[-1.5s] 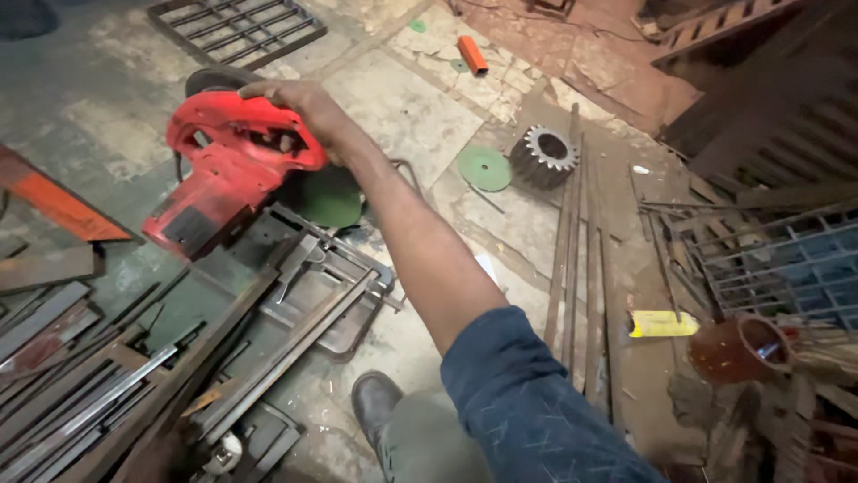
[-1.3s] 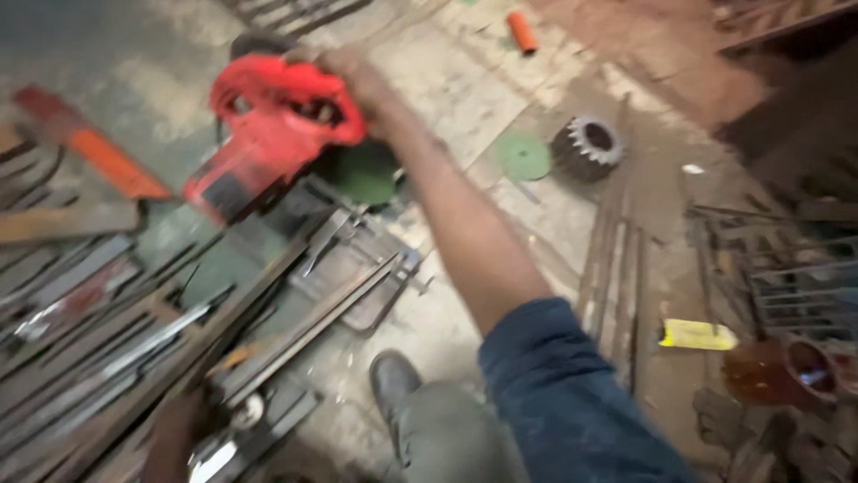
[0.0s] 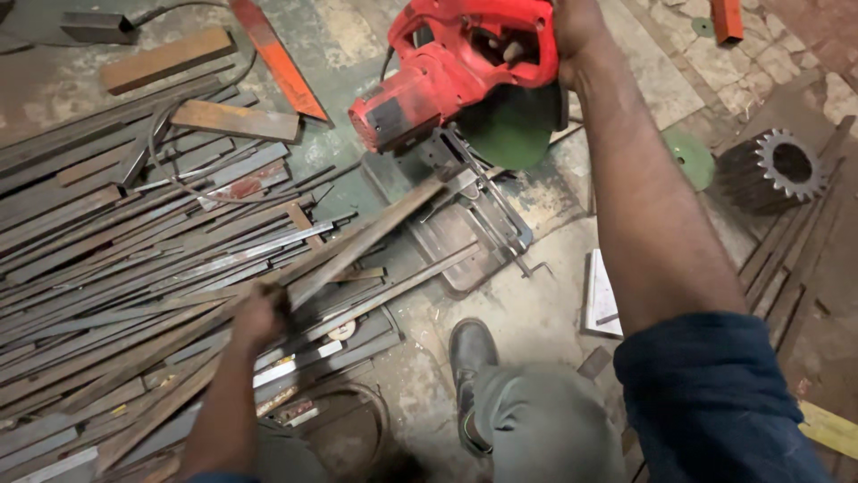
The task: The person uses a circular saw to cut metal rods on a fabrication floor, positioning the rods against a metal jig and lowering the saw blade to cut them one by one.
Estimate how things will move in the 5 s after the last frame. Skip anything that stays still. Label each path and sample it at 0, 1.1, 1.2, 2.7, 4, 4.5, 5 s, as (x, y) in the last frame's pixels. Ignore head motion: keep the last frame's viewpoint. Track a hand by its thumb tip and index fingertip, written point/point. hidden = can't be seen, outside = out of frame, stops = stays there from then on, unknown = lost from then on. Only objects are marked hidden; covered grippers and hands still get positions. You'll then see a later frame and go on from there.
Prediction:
red chop saw: (463, 74) (459, 65) (463, 65) (465, 95) (467, 101) (462, 95) (461, 97)
long square metal rod: (284, 309) (300, 301) (301, 300) (311, 275) (314, 271) (310, 271) (306, 274)
left hand: (283, 311)/(286, 292) (281, 269)/(278, 259) (278, 263)/(275, 250) (335, 267)/(321, 264) (335, 264)/(323, 259) (313, 263)/(313, 262) (321, 274)/(314, 273)
right hand: outside/(508, 5) outside outside (524, 98)/(513, 30) (520, 106)/(507, 40) (519, 109)/(518, 44) (517, 109)/(517, 44)

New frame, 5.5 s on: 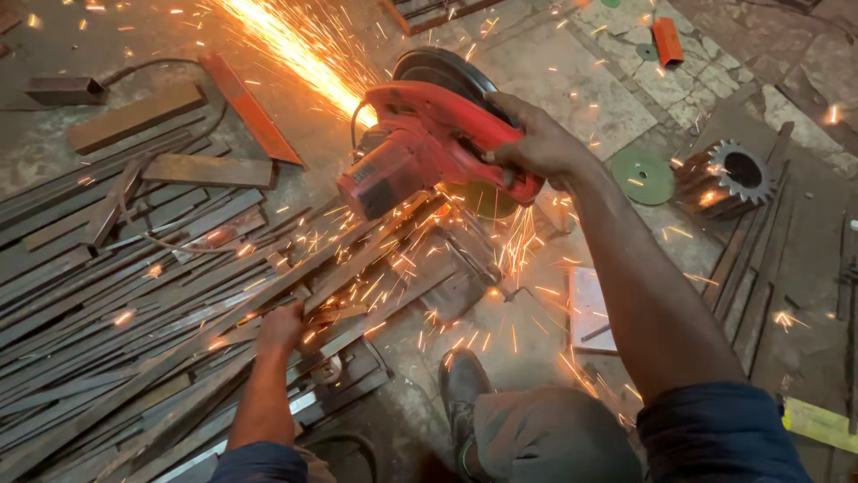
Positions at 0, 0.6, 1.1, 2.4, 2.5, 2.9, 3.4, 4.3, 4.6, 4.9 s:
red chop saw: (432, 148) (426, 119) (408, 101) (408, 101) (407, 103) (403, 110) (404, 107) (389, 116) (393, 108) (408, 107)
long square metal rod: (292, 318) (286, 299) (153, 209) (313, 324) (311, 326) (301, 324) (312, 306) (301, 331) (314, 310) (319, 301)
left hand: (311, 319)/(301, 318) (280, 294)/(277, 296) (195, 227)/(180, 206) (319, 332)/(294, 345) (320, 328)/(297, 341) (315, 322)/(292, 329) (296, 316)/(289, 310) (303, 341)/(282, 338) (306, 334)/(282, 339) (313, 320)/(293, 316)
right hand: (493, 157)/(488, 96) (467, 63)/(467, 30) (215, 254)/(201, 196) (507, 22)/outside unknown

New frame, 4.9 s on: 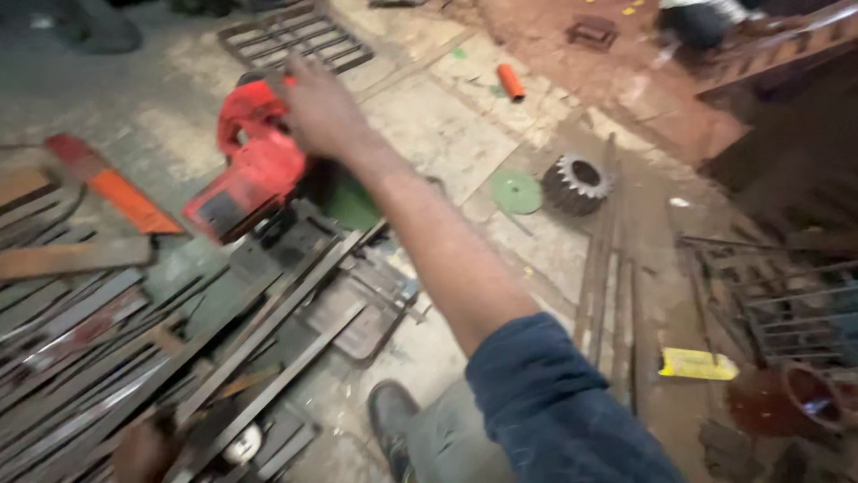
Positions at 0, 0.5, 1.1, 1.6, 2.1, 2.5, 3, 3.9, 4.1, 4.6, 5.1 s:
red chop saw: (257, 161) (255, 160) (286, 180) (283, 180) (291, 192) (290, 192) (294, 194) (286, 193) (285, 202) (276, 194) (282, 195)
long square metal rod: (214, 382) (191, 419) (175, 424) (188, 422) (202, 403) (202, 398) (201, 396) (203, 375) (209, 367) (200, 363) (200, 364)
left hand: (211, 405)/(186, 408) (176, 449)/(164, 431) (157, 447)/(152, 453) (188, 423)/(182, 421) (223, 386)/(214, 385) (215, 383)/(215, 381) (225, 379)/(218, 382) (227, 361)/(219, 360) (243, 365)/(223, 361) (221, 351)/(215, 349) (220, 347)/(217, 339)
right hand: (287, 123)/(266, 81) (277, 118)/(255, 73) (334, 153)/(317, 133) (313, 158)/(302, 135) (325, 171)/(292, 135) (330, 174)/(297, 128) (335, 181)/(303, 132) (333, 182)/(306, 139) (329, 192)/(304, 146) (326, 188)/(296, 141) (321, 183)/(288, 144)

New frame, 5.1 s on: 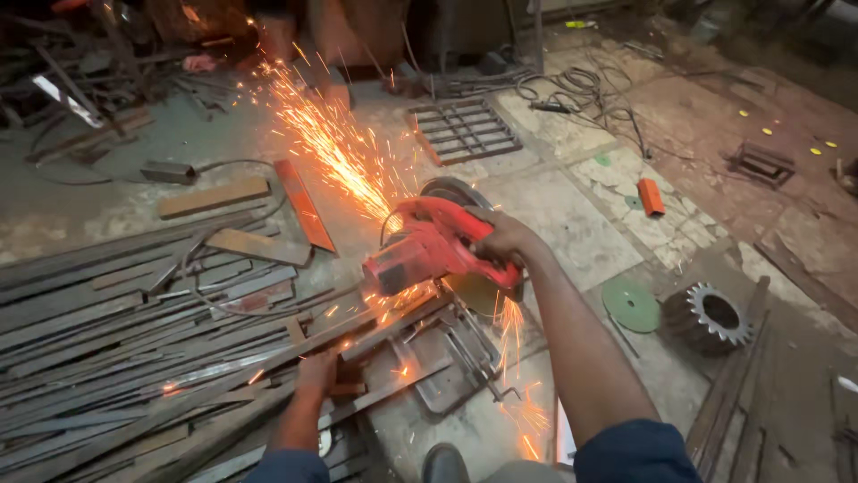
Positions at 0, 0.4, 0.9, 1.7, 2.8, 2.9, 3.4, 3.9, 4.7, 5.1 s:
red chop saw: (436, 248) (430, 252) (436, 250) (433, 242) (431, 256) (432, 258) (427, 234) (422, 239) stops
long square metal rod: (322, 365) (325, 363) (328, 358) (334, 362) (325, 367) (323, 363) (304, 387) (317, 478) (382, 442) (382, 442)
long square metal rod: (315, 424) (315, 424) (315, 424) (315, 424) (315, 424) (315, 424) (315, 424) (315, 424) (291, 444) (306, 406)
left hand: (340, 356)/(340, 349) (345, 390)/(337, 363) (343, 368)/(342, 355) (333, 382)/(335, 372) (336, 375)/(340, 364) (339, 379)/(340, 368) (322, 397)/(317, 387) outside/(301, 477) (301, 454)/(291, 437) (330, 412)/(320, 398)
right hand: (474, 248)/(457, 211) (471, 252)/(457, 214) (478, 255)/(465, 214) (470, 239)/(454, 201) (476, 264)/(466, 222) (475, 265)/(465, 222) (456, 184)/(461, 180) (448, 169)/(459, 165) (450, 172)/(461, 174) (450, 178)/(462, 174)

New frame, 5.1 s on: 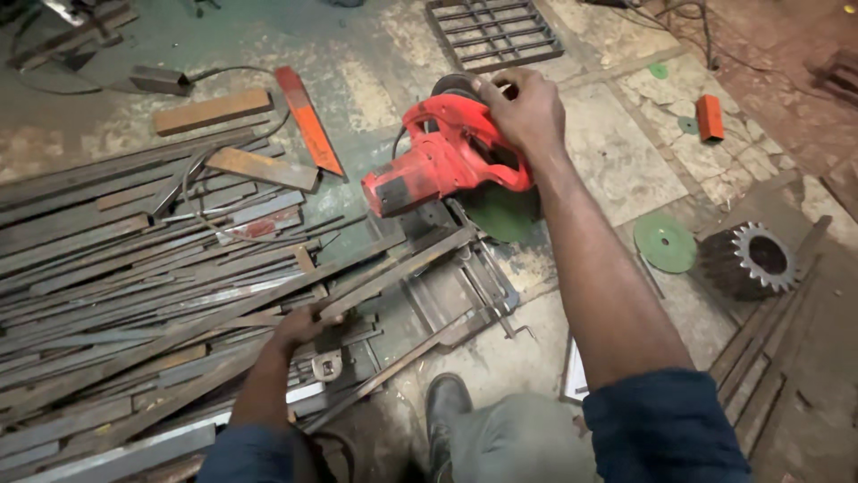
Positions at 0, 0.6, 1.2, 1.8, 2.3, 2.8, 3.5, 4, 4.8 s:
red chop saw: (445, 158) (454, 173) (459, 180) stops
long square metal rod: (302, 329) (318, 306) (322, 304) (324, 304) (325, 301) stops
left hand: (340, 320)/(332, 305) (353, 303)/(339, 298) (356, 301)/(343, 297) (357, 301)/(345, 295) (357, 300)/(344, 295) (357, 300)/(344, 295) (346, 306)/(338, 293) (341, 301)/(340, 301) (349, 307)/(341, 300)
right hand: (481, 82)/(496, 78) (501, 180)/(483, 146) (503, 191)/(497, 136) (507, 194)/(497, 138) (507, 195)/(498, 138) (504, 196)/(496, 140) (503, 198)/(493, 143) (500, 198)/(496, 140) (504, 203)/(501, 146)

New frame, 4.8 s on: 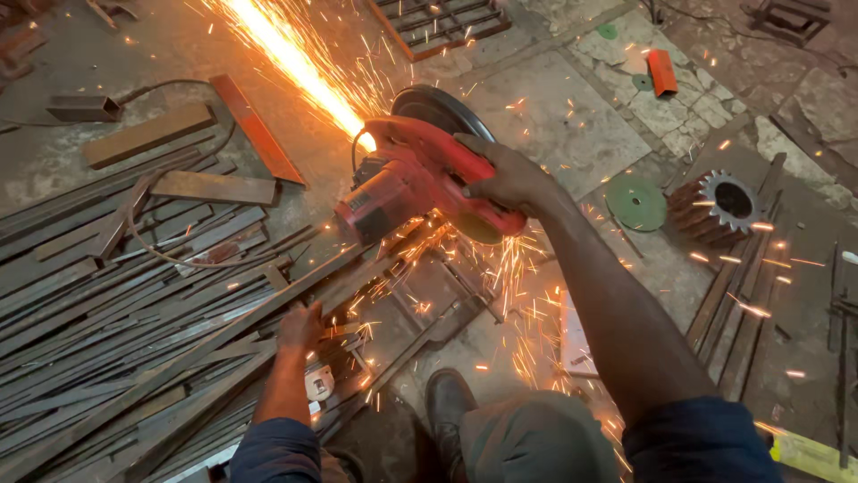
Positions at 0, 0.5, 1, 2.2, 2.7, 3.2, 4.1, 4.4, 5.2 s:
red chop saw: (421, 181) (427, 180) (397, 161) (391, 155) (398, 139) (408, 174) (413, 180) stops
long square metal rod: (299, 327) (301, 323) (257, 330) (280, 352) (270, 341) (276, 337) stops
left hand: (328, 318)/(318, 313) (322, 307)/(320, 306) (284, 309)/(283, 303) (326, 338)/(303, 335) (300, 324)/(288, 324) (288, 324)/(288, 327) (297, 323)/(294, 322) (309, 328)/(294, 323) (292, 329)/(291, 325)
right hand: (469, 195)/(457, 135) (472, 194)/(458, 134) (398, 121)/(411, 92) (420, 188)/(423, 175) (446, 98)/(448, 79) (461, 178)/(444, 118) (465, 184)/(452, 122) (465, 185)/(451, 126) (461, 187)/(450, 132)

